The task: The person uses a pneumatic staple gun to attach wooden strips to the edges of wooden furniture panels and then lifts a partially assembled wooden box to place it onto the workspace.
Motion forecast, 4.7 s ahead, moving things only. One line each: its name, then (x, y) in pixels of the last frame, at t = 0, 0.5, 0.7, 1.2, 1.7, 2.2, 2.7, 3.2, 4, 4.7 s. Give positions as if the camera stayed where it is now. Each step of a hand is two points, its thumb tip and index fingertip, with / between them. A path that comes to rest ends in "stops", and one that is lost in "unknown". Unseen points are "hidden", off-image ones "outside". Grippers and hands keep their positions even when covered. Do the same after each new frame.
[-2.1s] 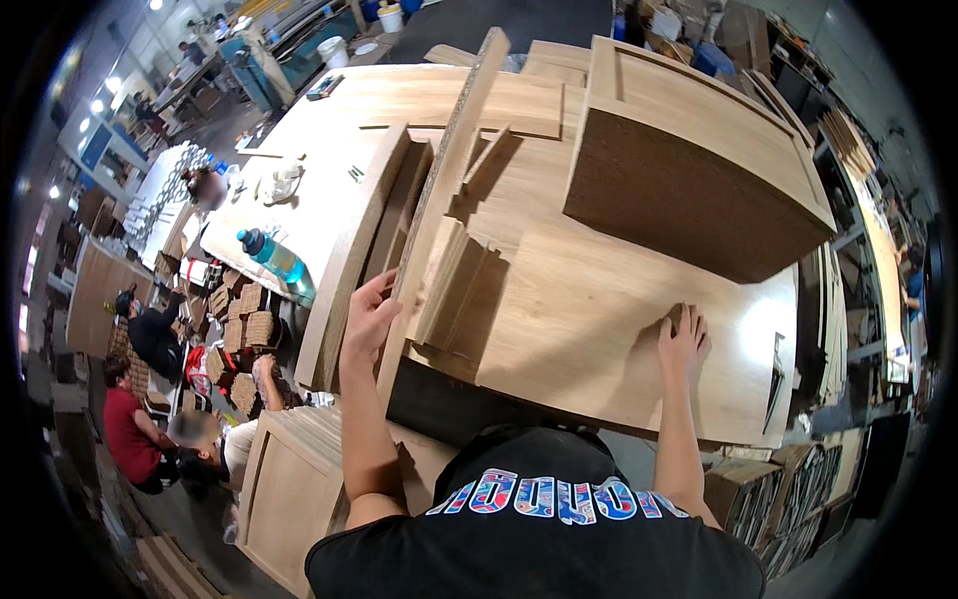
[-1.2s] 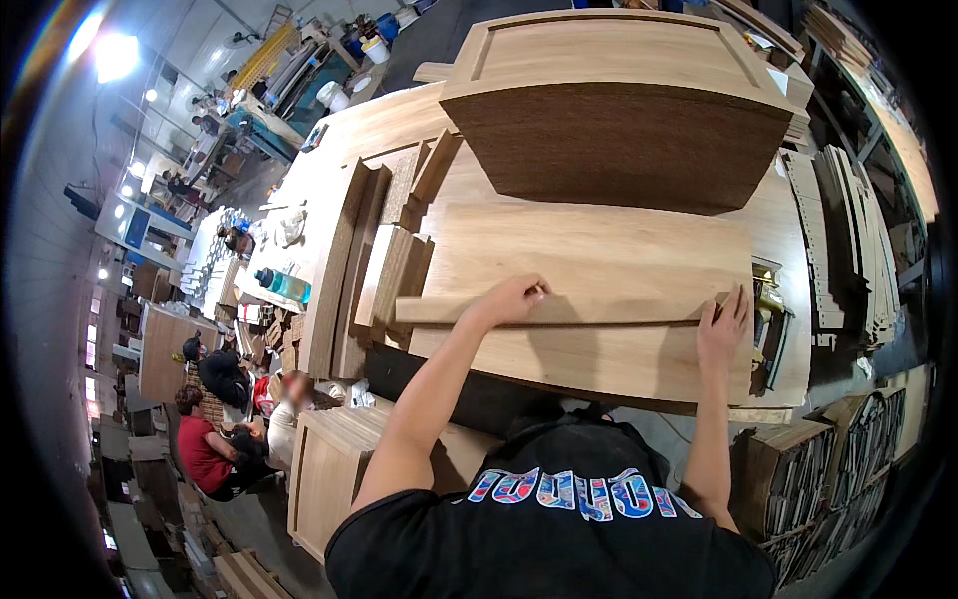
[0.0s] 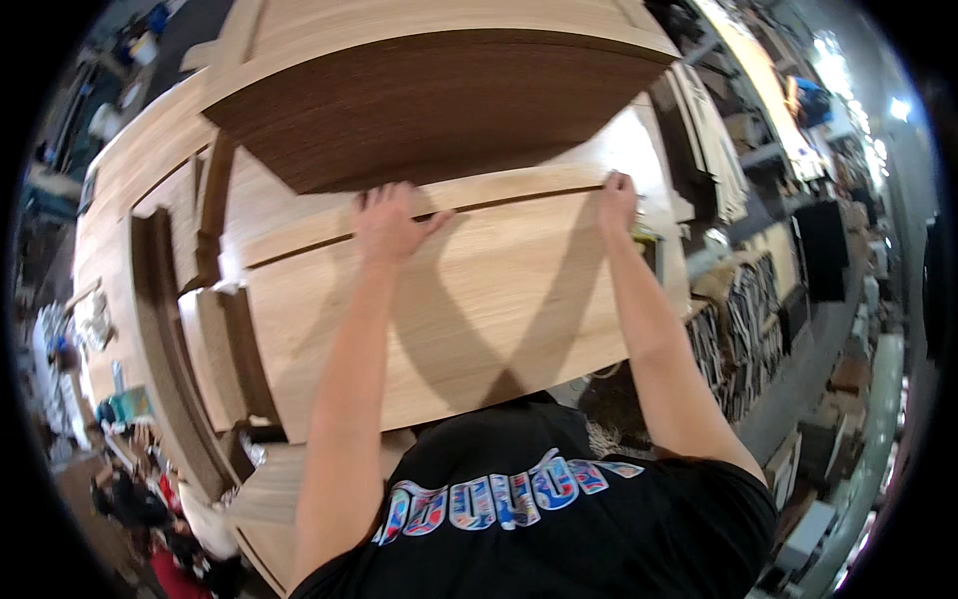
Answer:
long wooden strip: (442, 199) (457, 194) (471, 188) (463, 192) (480, 196) (498, 189) (500, 189) (497, 188) (487, 189) (464, 192)
left hand: (455, 215)/(410, 190) (437, 213)/(396, 185) (484, 206)/(451, 168) (560, 190)/(535, 160) (549, 193)/(525, 167) (546, 192)/(532, 165) (545, 191)/(526, 163) (549, 191)/(526, 164) (547, 192)/(528, 163) (562, 195)/(539, 166)
right hand: (618, 173)/(614, 181) (608, 172)/(605, 180) (606, 171)/(601, 179) (600, 171)/(592, 179) (597, 174)/(590, 181) (594, 176)/(587, 180) (597, 175)/(588, 181) (594, 176)/(587, 181) (589, 174)/(585, 178) (582, 166)/(579, 160)

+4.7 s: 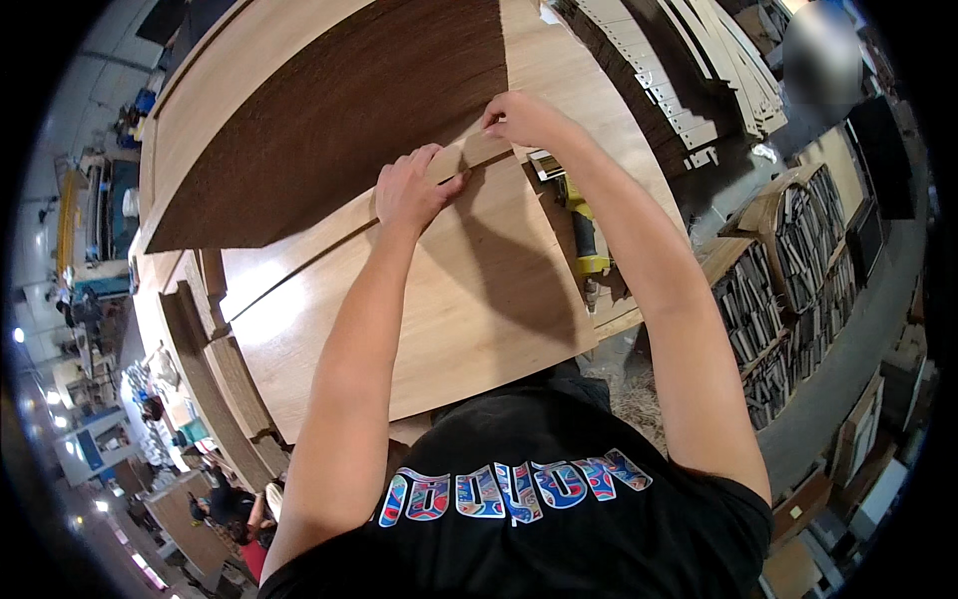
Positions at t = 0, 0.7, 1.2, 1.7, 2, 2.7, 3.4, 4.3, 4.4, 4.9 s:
yellow pneumatic staple gun: (584, 232) (584, 232) (584, 232) (584, 232) (602, 205) (634, 186) (525, 149) (478, 163) stops
left hand: (465, 176)/(435, 152) (475, 174)/(444, 150) (476, 174)/(445, 149) (478, 172)/(446, 149) (479, 175)/(447, 151) (479, 174)/(449, 155) (479, 176)/(452, 155) stops
right hand: (489, 131)/(488, 124) (560, 183)/(572, 161) (490, 134)/(504, 128) (518, 154)/(537, 159) (603, 229)/(631, 203) (629, 191)/(635, 197) (533, 160)/(546, 168) (497, 183)/(511, 182) stops

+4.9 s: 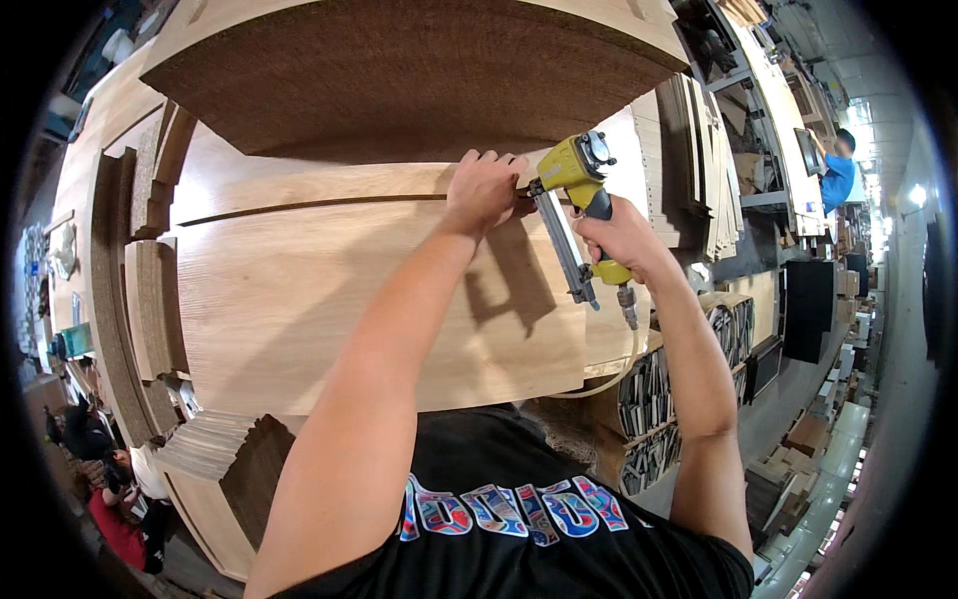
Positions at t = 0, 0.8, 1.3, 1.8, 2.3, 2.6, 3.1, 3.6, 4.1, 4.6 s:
long wooden strip: (382, 183) (393, 181) (400, 186) (408, 185) (411, 182) (414, 179) (423, 178) (377, 180) (372, 180) (364, 183)
yellow pneumatic staple gun: (581, 202) (518, 209) (425, 193) (368, 188) (227, 199) (178, 214) (140, 218) (96, 239) (86, 244) (65, 250)
left hand: (521, 195)/(515, 174) (357, 204)/(344, 166) (360, 204)/(350, 166) (363, 205)/(351, 167) (362, 202)/(355, 171) (360, 204)/(357, 173) (368, 204)/(360, 174) (238, 213)/(235, 182) stops
right hand: (576, 224)/(581, 227) (576, 222)/(581, 230) (536, 235)/(537, 224) (513, 233)/(515, 223) (452, 228)/(461, 227) (439, 219)/(446, 221) (390, 224)/(397, 221) (340, 225)/(346, 229) (308, 227)/(311, 231) (266, 228)/(271, 235)

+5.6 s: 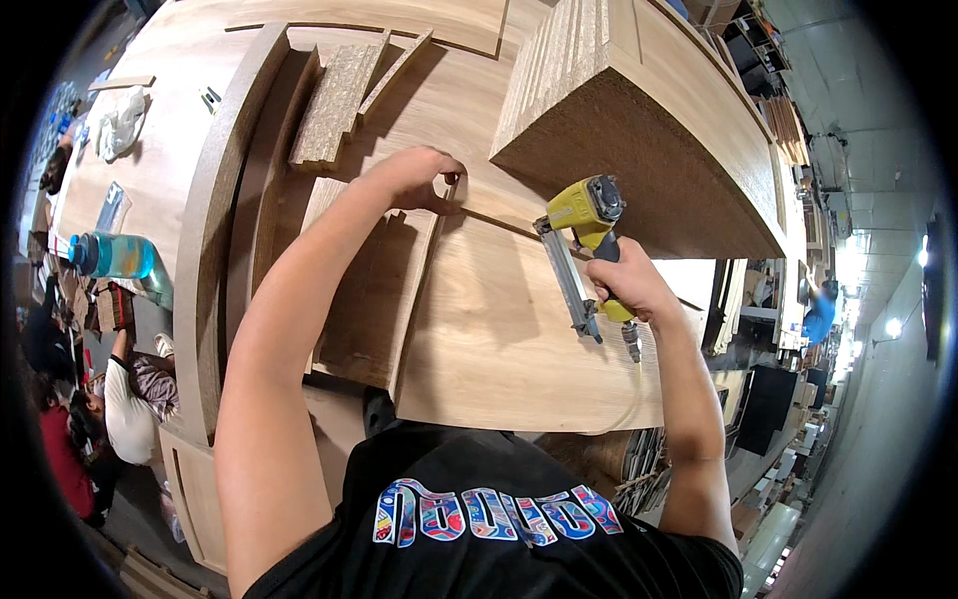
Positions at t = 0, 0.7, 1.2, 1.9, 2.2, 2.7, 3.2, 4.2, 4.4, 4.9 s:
long wooden strip: (542, 222) (554, 225) (565, 230) (542, 224) (559, 227) (549, 204) stops
yellow pneumatic staple gun: (590, 241) (563, 227) (533, 207) (561, 219) (700, 313) (697, 344) (695, 343) (609, 316) (580, 291) (540, 245)
short wooden strip: (320, 210) (320, 210) (320, 210) (320, 210) (320, 210) (320, 210) (264, 283) (446, 273) stops
left hand: (451, 213)/(459, 178) (453, 211)/(464, 178) (457, 214)/(470, 180) (451, 213)/(457, 171) (431, 203)/(435, 158) (336, 270)/(303, 238) (298, 293)/(268, 283) (464, 293)/(426, 244) (466, 296)/(428, 244) (469, 299)/(432, 247)
right hand: (589, 270)/(593, 271) (562, 255)/(567, 259) (537, 241)/(545, 244) (566, 257)/(571, 253) (694, 336)/(696, 331) (682, 358)/(694, 342) (693, 355)/(707, 342) (610, 352)/(610, 323) (574, 326)/(578, 303) (534, 281)/(543, 275)

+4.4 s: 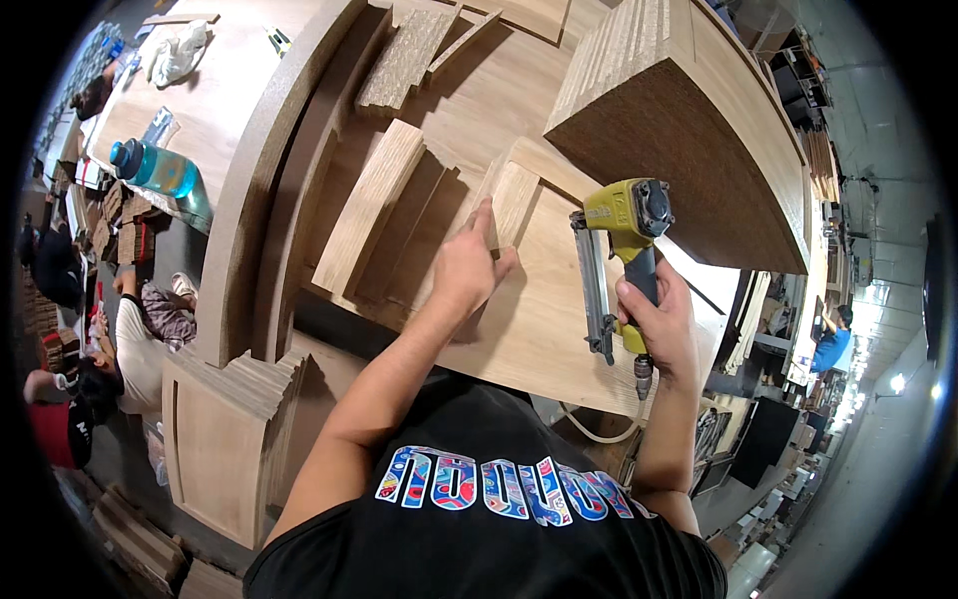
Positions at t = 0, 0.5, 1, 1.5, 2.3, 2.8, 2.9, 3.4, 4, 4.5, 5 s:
yellow pneumatic staple gun: (626, 252) (592, 205) (586, 199) (583, 200) (568, 242) (558, 280) (554, 286) (559, 293) (564, 307) (558, 313) (570, 307)
short wooden strip: (498, 228) (500, 225) (501, 229) (502, 227) (503, 228) (491, 247) stops
left hand: (510, 253)/(479, 199) (513, 256)/(483, 201) (513, 254)/(483, 199) (511, 255)/(484, 201) (515, 252)/(486, 199) (468, 311)/(456, 273) (461, 327)/(448, 289) (480, 343)/(444, 297) (484, 341)/(440, 303) (480, 332)/(442, 303) (495, 314)/(441, 304)
right hand: (618, 282)/(622, 265) (583, 237)/(591, 236) (584, 228)/(588, 228) (580, 232)/(584, 232) (565, 277)/(566, 273) (559, 320)/(561, 315) (555, 328)/(557, 323) (555, 332)/(558, 329) (565, 345)/(567, 338) (563, 351)/(565, 341) (571, 346)/(576, 339)

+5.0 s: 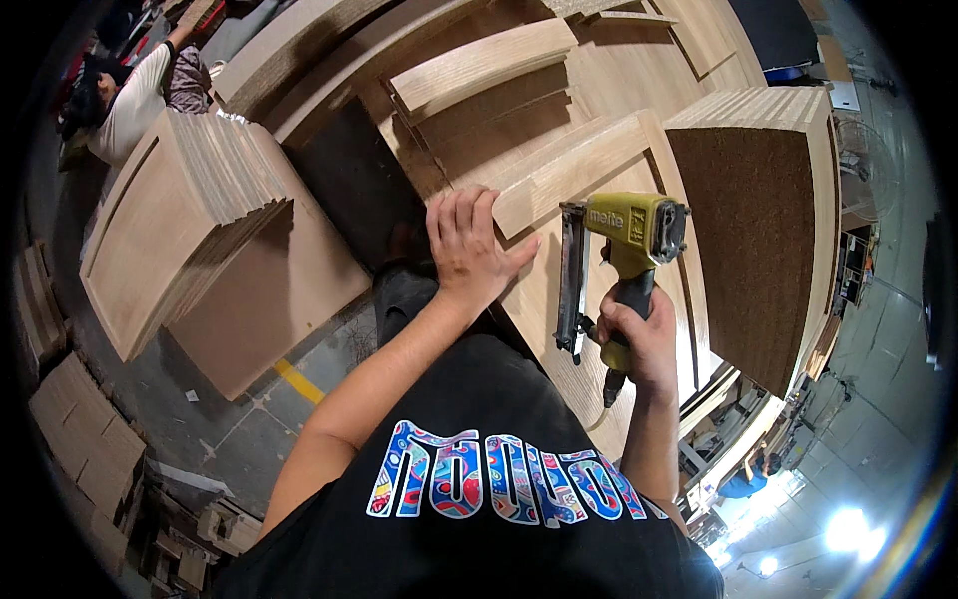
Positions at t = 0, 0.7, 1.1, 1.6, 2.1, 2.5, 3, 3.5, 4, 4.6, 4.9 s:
yellow pneumatic staple gun: (624, 267) (589, 255) (588, 251) (605, 252) (624, 234) (626, 230) (676, 325) (637, 454) (644, 490) (655, 479) (663, 470)
short wooden strip: (482, 63) (482, 63) (482, 63) (482, 63) (482, 63) (482, 63) (482, 63) (569, 63) (643, 390) (646, 381) (648, 383)
left hand: (531, 240)/(495, 191) (520, 236)/(497, 186) (520, 240)/(499, 188) (526, 234)/(498, 188) (529, 233)/(497, 191) (528, 237)/(497, 191) (515, 129)/(495, 47) (555, 91)/(547, 55) (633, 405)/(646, 371) (646, 389)/(668, 357) (648, 390)/(670, 359)
right hand: (605, 305)/(609, 302) (585, 302)/(587, 289) (585, 301)/(585, 285) (604, 302)/(600, 276) (622, 271)/(623, 267) (622, 273)/(622, 257) (658, 351)/(661, 347) (622, 462)/(627, 459) (630, 495)/(636, 489) (644, 485)/(648, 481) (651, 477)/(655, 470)

